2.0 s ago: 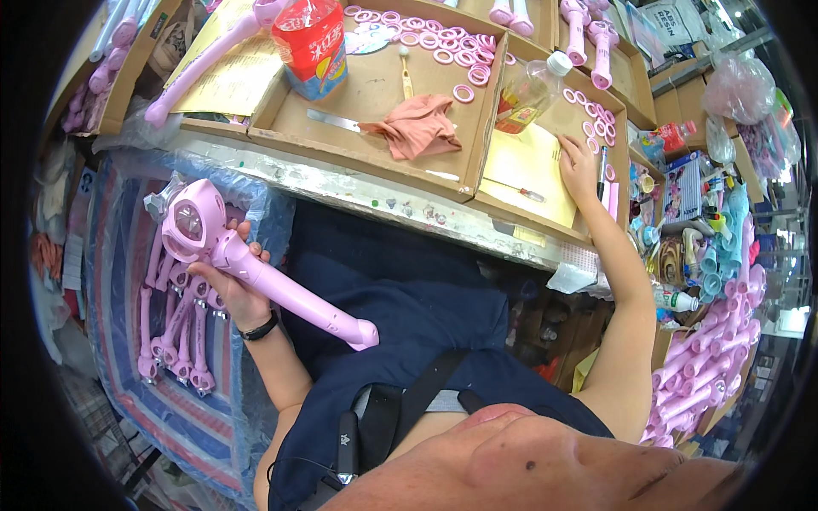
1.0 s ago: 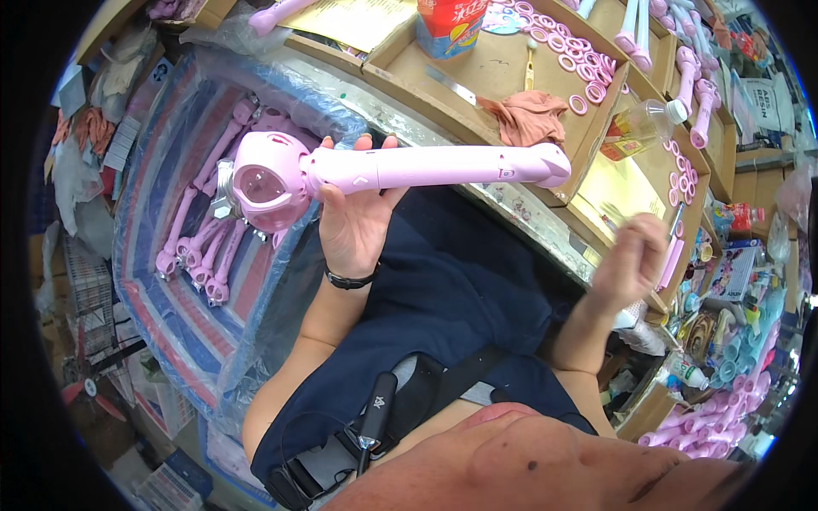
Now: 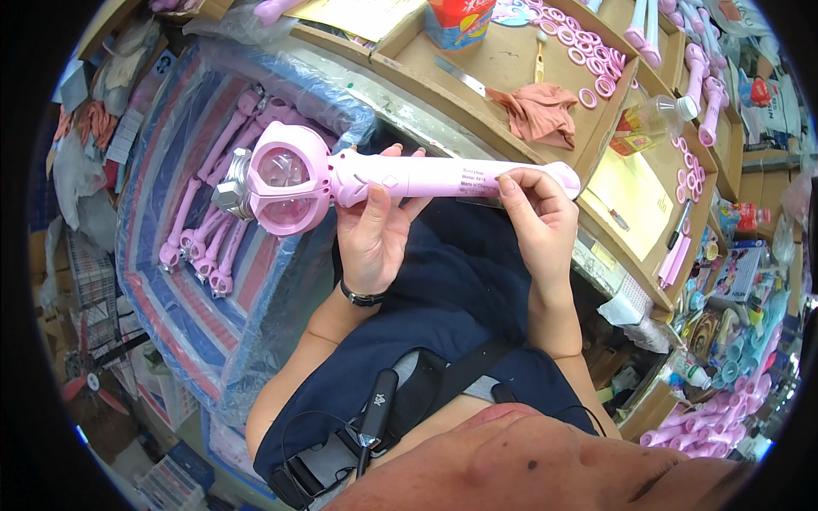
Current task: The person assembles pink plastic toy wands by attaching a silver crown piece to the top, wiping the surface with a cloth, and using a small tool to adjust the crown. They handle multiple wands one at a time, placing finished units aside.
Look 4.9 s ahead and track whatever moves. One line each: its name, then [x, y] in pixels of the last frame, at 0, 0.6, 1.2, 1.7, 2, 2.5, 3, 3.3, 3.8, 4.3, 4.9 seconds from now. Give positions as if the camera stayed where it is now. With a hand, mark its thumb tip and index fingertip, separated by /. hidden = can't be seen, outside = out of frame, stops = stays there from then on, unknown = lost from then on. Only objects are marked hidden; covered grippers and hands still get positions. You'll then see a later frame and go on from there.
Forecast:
pink toy wand with silver crown: [396, 176] [397, 178] [393, 186] [391, 192] [396, 189] [396, 183] [382, 170] [412, 178] [403, 169] [400, 158] [394, 158]
clear printed label sticker: [478, 184] [477, 184] [469, 197] [475, 202] [475, 204] [472, 199] [464, 202] [466, 239] [466, 212] stops
left hand: [374, 186]/[359, 144] [377, 190]/[359, 144] [340, 206]/[332, 146] [351, 216]/[332, 148] unknown
right hand: [504, 182]/[501, 177] [486, 185]/[499, 180] [550, 194]/[552, 180] [520, 196]/[516, 188] [516, 198]/[516, 189] [550, 193]/[542, 195] [534, 198]/[533, 170] [462, 200]/[453, 199] [440, 224]/[466, 177] [487, 251]/[496, 223] [491, 242]/[497, 218]

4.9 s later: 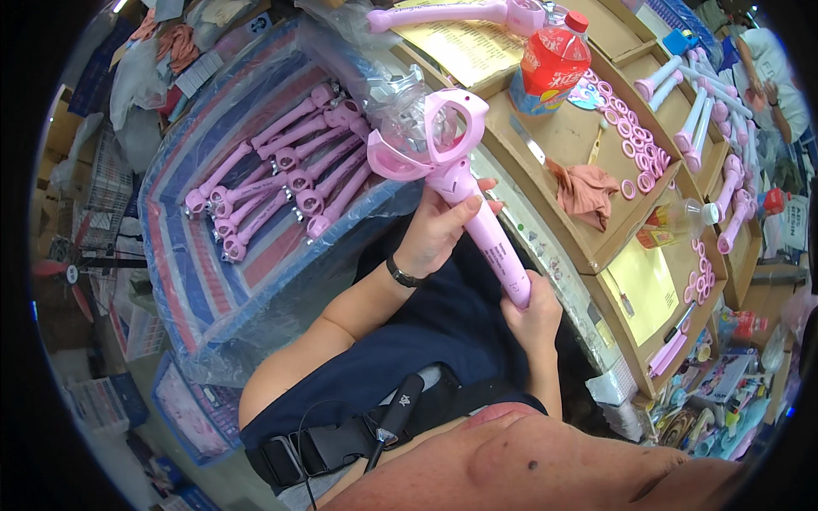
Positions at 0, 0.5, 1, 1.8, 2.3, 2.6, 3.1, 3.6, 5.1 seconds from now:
pink toy wand with silver crown: [460, 192] [480, 211] [489, 208] [753, 247] [741, 247] stops
pink toy wand with silver crown: [360, 128] [360, 128] [360, 128] [360, 128] [360, 128] [360, 128] [340, 140] [400, 138] [594, 232]
clear printed label sticker: [496, 258] [479, 303] [510, 286] hidden hidden hidden hidden hidden hidden
left hand: [469, 197]/[470, 165] [446, 151]/[443, 112] [456, 167]/[442, 114] [316, 204]/[323, 197] [321, 189]/[323, 199] [403, 186]/[397, 190] [348, 162]/[351, 166] [372, 273]/[382, 231] [505, 270]/[516, 242]
right hand: [511, 294]/[523, 274] [478, 343]/[476, 320] [490, 337]/[494, 312] [737, 252]/[735, 257] [729, 270]/[730, 272] [713, 373]/[714, 374] [584, 200]/[588, 182] [649, 162]/[646, 160] [648, 188]/[637, 168]

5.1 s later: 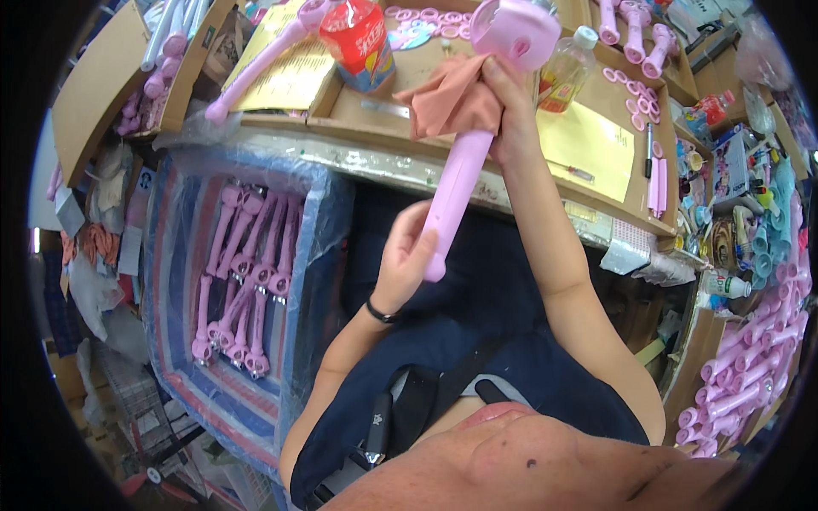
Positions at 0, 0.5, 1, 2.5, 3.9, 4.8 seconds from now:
pink toy wand with silver crown: [473, 141] [448, 104] [317, 206] [403, 225] [411, 244] [415, 247]
salmon wiping cloth: [450, 100] [409, 230] [421, 245] [494, 144] [490, 159] [504, 167]
left hand: [432, 229]/[429, 198] [349, 202]/[363, 168] [234, 234]/[269, 166] [427, 203]/[372, 163] [446, 245]/[393, 171] [399, 217]/[446, 207]
right hand: [494, 64]/[474, 57] [411, 227]/[422, 183] [449, 221]/[446, 202] [431, 148]/[438, 124] [456, 133]/[443, 114] [495, 141]/[472, 98]

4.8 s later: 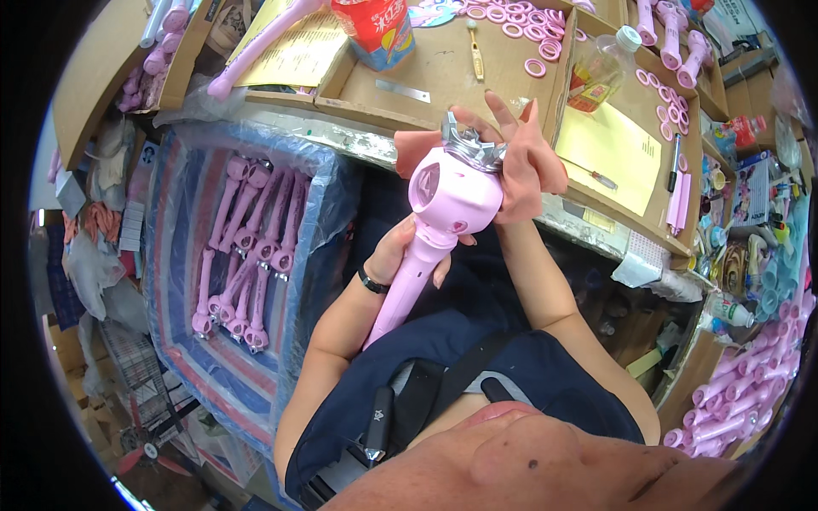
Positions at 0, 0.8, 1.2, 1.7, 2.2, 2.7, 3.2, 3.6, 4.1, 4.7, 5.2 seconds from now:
pink toy wand with silver crown: [424, 249] [429, 251] [415, 252] [386, 242] [355, 239] [331, 218] [314, 232] [319, 229] [318, 231] [309, 220] [321, 203]
salmon wiping cloth: [527, 169] [528, 189] [519, 196] [473, 230] [463, 80] [461, 88] stops
left hand: [409, 215]/[460, 205] [455, 252]/[425, 185] [383, 209]/[456, 211] [343, 195]/[425, 210] [300, 226]/[362, 187] [267, 203]/[313, 158] [255, 215]/[294, 176] [264, 212]/[303, 179] [265, 210]/[301, 179] [239, 211]/[273, 174] [246, 211]/[273, 172]
right hand: [522, 143]/[498, 89] [524, 183]/[493, 92] [472, 188]/[469, 114] [424, 210]/[419, 172] [487, 86]/[500, 74] [650, 135]/[654, 130] [643, 149]/[647, 136] [646, 151]/[646, 140] [646, 154]/[645, 145] [732, 198]/[720, 171] [448, 249]/[477, 174]

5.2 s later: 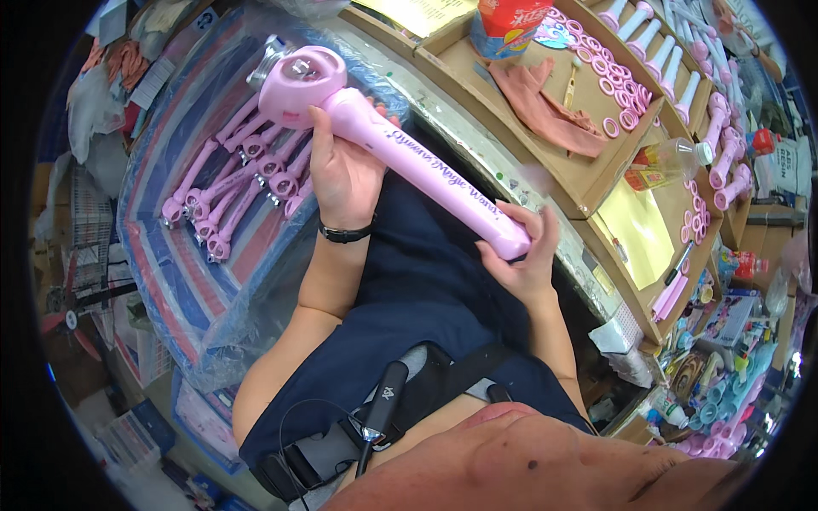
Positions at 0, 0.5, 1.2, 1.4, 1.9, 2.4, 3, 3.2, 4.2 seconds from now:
pink toy wand with silver crown: [390, 144] [420, 155] [438, 165] [436, 165] [433, 166] [431, 167] [444, 117] [470, 115] [487, 139]
clear printed label sticker: hidden hidden [509, 182] [508, 182] [507, 183] [502, 187] [462, 196] [474, 177] [488, 201]
left hand: [306, 113]/[352, 90] [353, 147]/[386, 110] [372, 154]/[407, 127] unknown
right hand: [478, 245]/[546, 192] [613, 204]/[651, 195] [536, 187]/[541, 183] [535, 186]/[540, 182] [533, 188]/[538, 186] [518, 192]/[545, 185] [463, 242]/[485, 210] [456, 236]/[484, 206] [459, 261]/[459, 236]

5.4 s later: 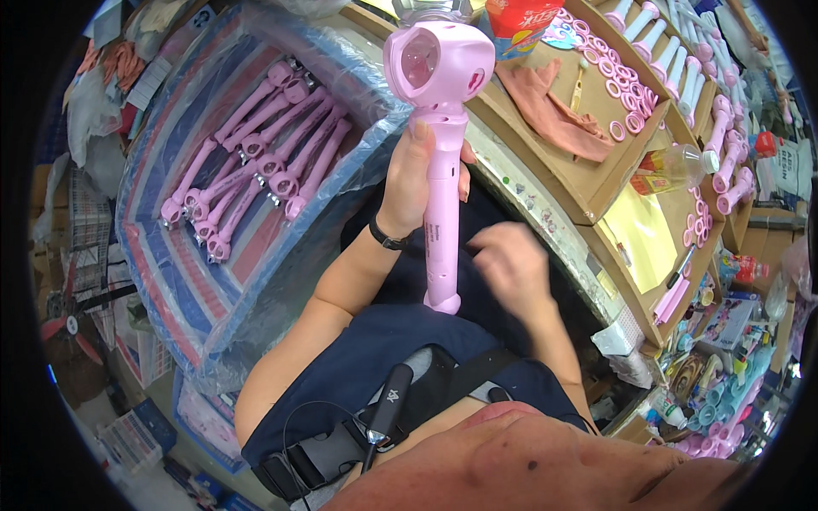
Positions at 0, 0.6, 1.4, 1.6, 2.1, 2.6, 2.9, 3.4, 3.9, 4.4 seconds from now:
pink toy wand with silver crown: [442, 160] [468, 184] [466, 180] [487, 186] [501, 183] [521, 201] [492, 191] [462, 179] [470, 192] [533, 209]
salmon wiping cloth: [552, 112] [525, 140] [619, 142] stops
red lighter: hidden hidden hidden hidden hidden hidden [770, 343] [722, 372] [759, 349] [609, 312]
clear printed label sticker: [432, 234] [451, 250] [454, 248] [470, 250] [481, 263] [494, 267] [477, 258] [433, 245] [443, 258] [484, 262]
left hand: [411, 126]/[455, 133] [429, 135]/[483, 153] [450, 128]/[484, 125] [472, 119]/[511, 130] [483, 140]/[515, 147] [512, 154]/[540, 163] [476, 129]/[513, 139] [453, 119]/[488, 137] [467, 135]/[497, 152] [539, 159]/[561, 184]
right hand: [478, 254]/[483, 243] [487, 172]/[494, 160] [625, 266]/[634, 260] [728, 343]/[728, 343] [751, 322]/[756, 321] [746, 324]/[748, 328] [776, 357]/[774, 360] [738, 354]/[733, 352] [763, 340]/[763, 339] [636, 305]/[601, 289]

